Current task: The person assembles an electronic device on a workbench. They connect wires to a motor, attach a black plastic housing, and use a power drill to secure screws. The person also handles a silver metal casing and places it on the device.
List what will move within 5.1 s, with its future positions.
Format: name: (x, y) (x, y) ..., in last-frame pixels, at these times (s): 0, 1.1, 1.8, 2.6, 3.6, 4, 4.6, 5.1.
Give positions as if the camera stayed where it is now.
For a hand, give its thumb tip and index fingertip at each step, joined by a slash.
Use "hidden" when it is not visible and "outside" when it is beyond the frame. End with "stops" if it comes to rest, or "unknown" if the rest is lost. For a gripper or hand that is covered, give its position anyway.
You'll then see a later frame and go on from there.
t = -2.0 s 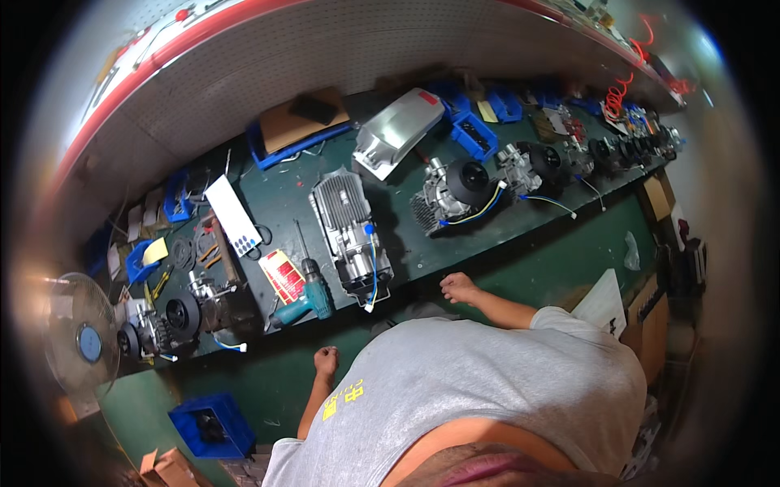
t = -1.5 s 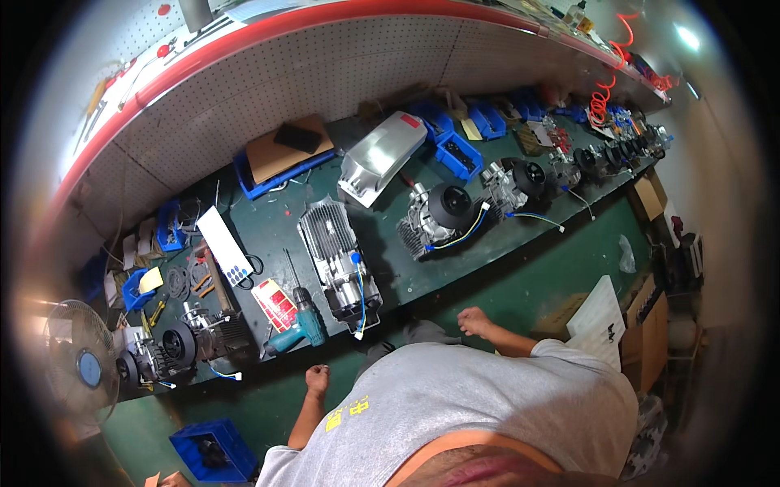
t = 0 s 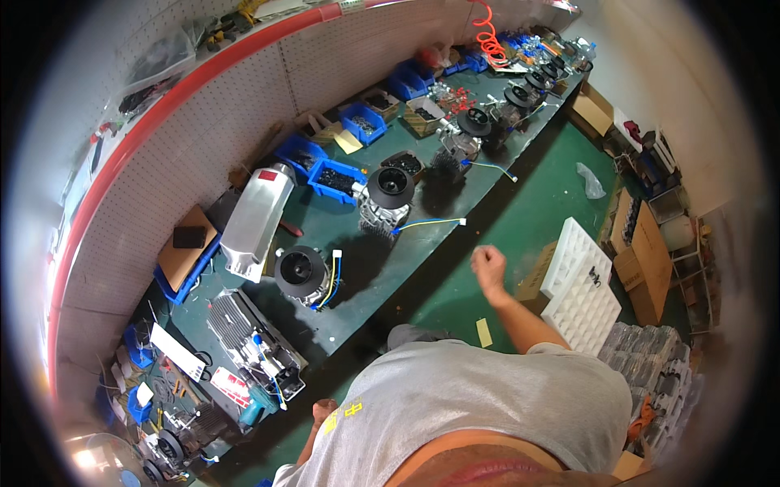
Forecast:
sensor wire with white head and red plug: hidden (437, 98) (441, 56) (432, 92) (416, 126) (424, 126) (442, 137) (440, 227)
small metal spring clip: hidden hidden hidden hidden hidden (445, 104) (448, 72) (428, 112)
left hand: (338, 399)/(339, 404) (408, 369)/(411, 374) (408, 339)/(410, 342) (413, 85)/(425, 85) (407, 120)/(415, 126) (414, 120)/(424, 125) (432, 132)/(445, 139) (452, 229)/(457, 228)
right hand: (478, 249)/(476, 253) (430, 111)/(431, 108) (437, 49)/(439, 59) (479, 58)/(469, 63) (438, 120)/(437, 118) (446, 102)/(446, 101) (452, 68)/(450, 70) (434, 110)/(428, 110)

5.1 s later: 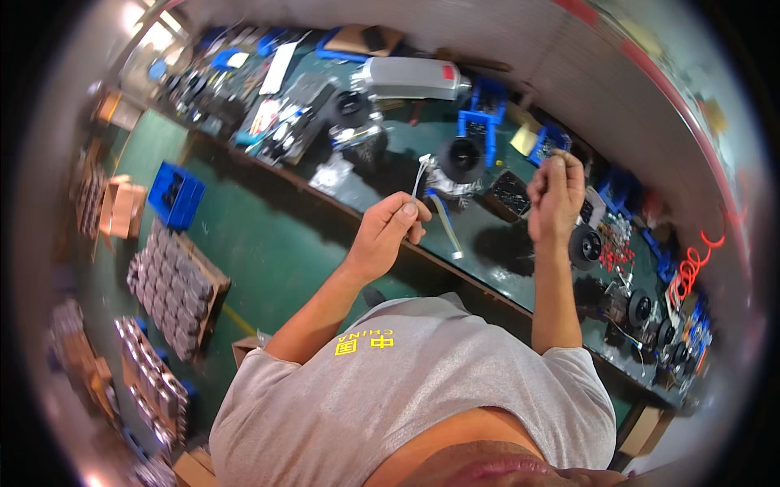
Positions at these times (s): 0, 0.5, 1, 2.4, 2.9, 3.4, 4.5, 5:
sensor wire with white head and red plug: (413, 195) (257, 236) (246, 160) (315, 99) stops
small metal spring clip: (551, 152) (267, 192) (269, 134) hidden hidden (359, 58) (340, 62) (331, 57)
left hand: (413, 206)/(423, 220) (259, 250)/(271, 259) (240, 170)/(241, 171) (309, 105)/(308, 110) (309, 105)/(317, 95) stops
right hand: (557, 158)/(554, 153) (259, 208)/(258, 207) (254, 146)/(258, 146) (324, 94)/(330, 93) (324, 92)/(326, 91) (350, 59)/(355, 58) (337, 63)/(339, 65) (328, 60)/(331, 60)

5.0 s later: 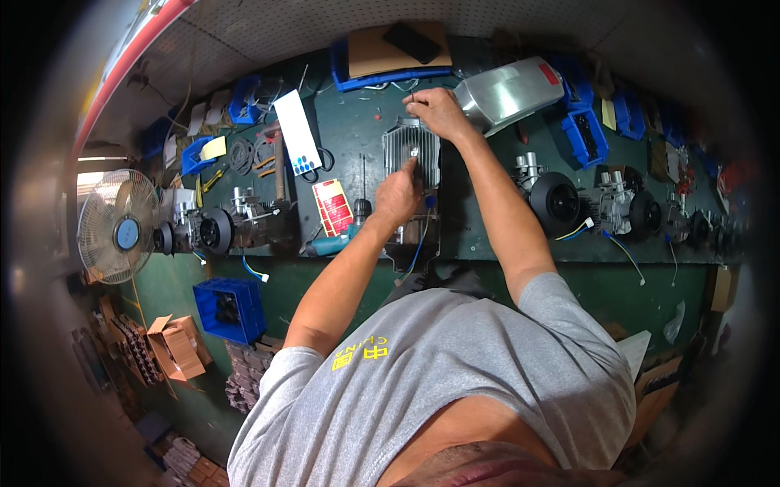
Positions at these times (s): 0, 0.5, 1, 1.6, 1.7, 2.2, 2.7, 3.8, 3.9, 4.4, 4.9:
sensor wire with white head and red plug: (412, 161) (412, 160) (415, 160) (413, 168) (414, 168) (414, 167) (414, 177) stops
small metal spring clip: (407, 99) (405, 100) (412, 147) hidden hidden hidden hidden hidden hidden hidden hidden
left hand: (417, 183)/(412, 159) (416, 184)/(412, 159) (421, 185)/(415, 158) (421, 187)/(411, 185) (422, 187)/(413, 185) (427, 192)/(417, 188) (421, 196)/(415, 188) (420, 212)/(415, 210) stops
right hand: (410, 107)/(407, 103) (407, 107)/(407, 105) (421, 149)/(413, 146) (420, 148)/(410, 145) (421, 147)/(411, 144) (422, 146)/(411, 144) (427, 176)/(416, 166) (423, 193)/(419, 172) (423, 192)/(418, 173) (422, 191)/(418, 173) (422, 191)/(447, 150)

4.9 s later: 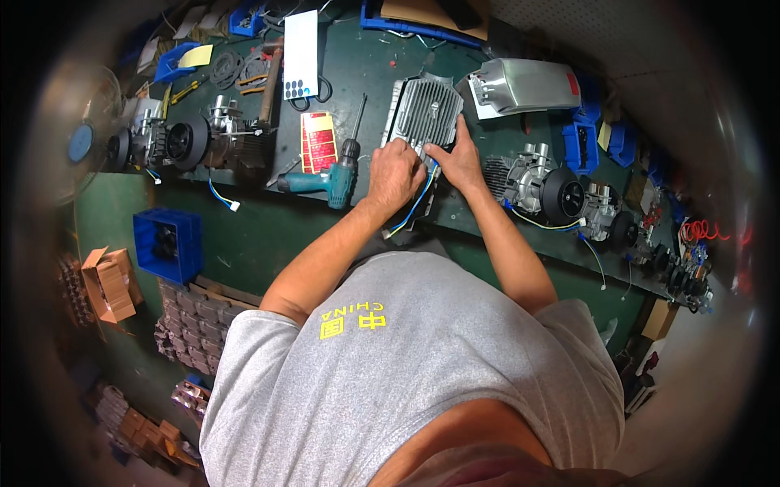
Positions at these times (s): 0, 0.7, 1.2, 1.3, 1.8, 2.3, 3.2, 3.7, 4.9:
metal needle-nose pliers: (284, 170) (284, 170) (284, 170) (284, 170) (301, 149) (331, 120) (405, 176) (414, 170) (417, 163)
left hand: (422, 168)/(415, 162) (424, 168)/(418, 163) (318, 173)/(315, 166) (308, 167)/(304, 162) (302, 161)/(296, 152) (336, 134)/(332, 123) (400, 191)/(400, 169) (410, 186)/(411, 173) (415, 185)/(411, 170)

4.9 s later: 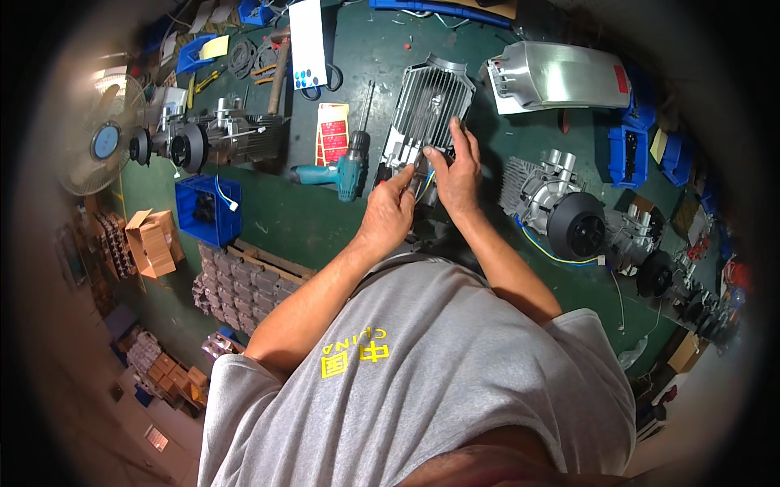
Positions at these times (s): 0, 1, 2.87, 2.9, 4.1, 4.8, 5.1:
metal needle-nose pliers: (416, 164) (417, 167) (421, 177) (420, 174) (436, 165) (428, 174) (402, 191)
left hand: (409, 191)/(410, 172) (408, 179)/(407, 161) (421, 177)/(422, 158) (420, 175)/(421, 157) (415, 164)/(417, 165) (413, 195)/(414, 165) (400, 193)/(394, 164)

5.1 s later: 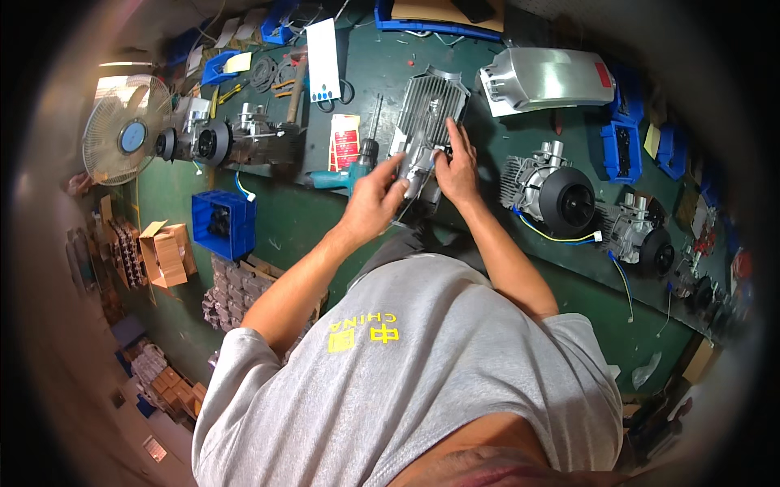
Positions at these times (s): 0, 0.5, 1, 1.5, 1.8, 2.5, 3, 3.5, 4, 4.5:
metal needle-nose pliers: (403, 170) (333, 128) (347, 118) hidden hidden hidden hidden hidden hidden hidden
black control module with cable: hidden hidden (571, 410) (571, 410) (571, 410) (571, 410) (571, 410) (569, 407) (572, 409) (636, 401)
left hand: (404, 183)/(399, 159) (333, 139)/(328, 137) (337, 126)/(332, 117) (372, 180)/(363, 177) (480, 253)/(466, 246) (580, 334)/(581, 329) (576, 241)/(577, 236) (597, 323)/(593, 316) (588, 339)/(586, 336) (638, 375)/(636, 366)
right hand: (440, 151)/(451, 119) (457, 170)/(469, 149) (440, 334)/(444, 332) (453, 322)/(457, 319) (460, 348)/(462, 345) (514, 369)/(514, 367) (535, 375)/(533, 375) (564, 396)/(562, 397) (570, 403)/(567, 401) (622, 391)/(625, 395)

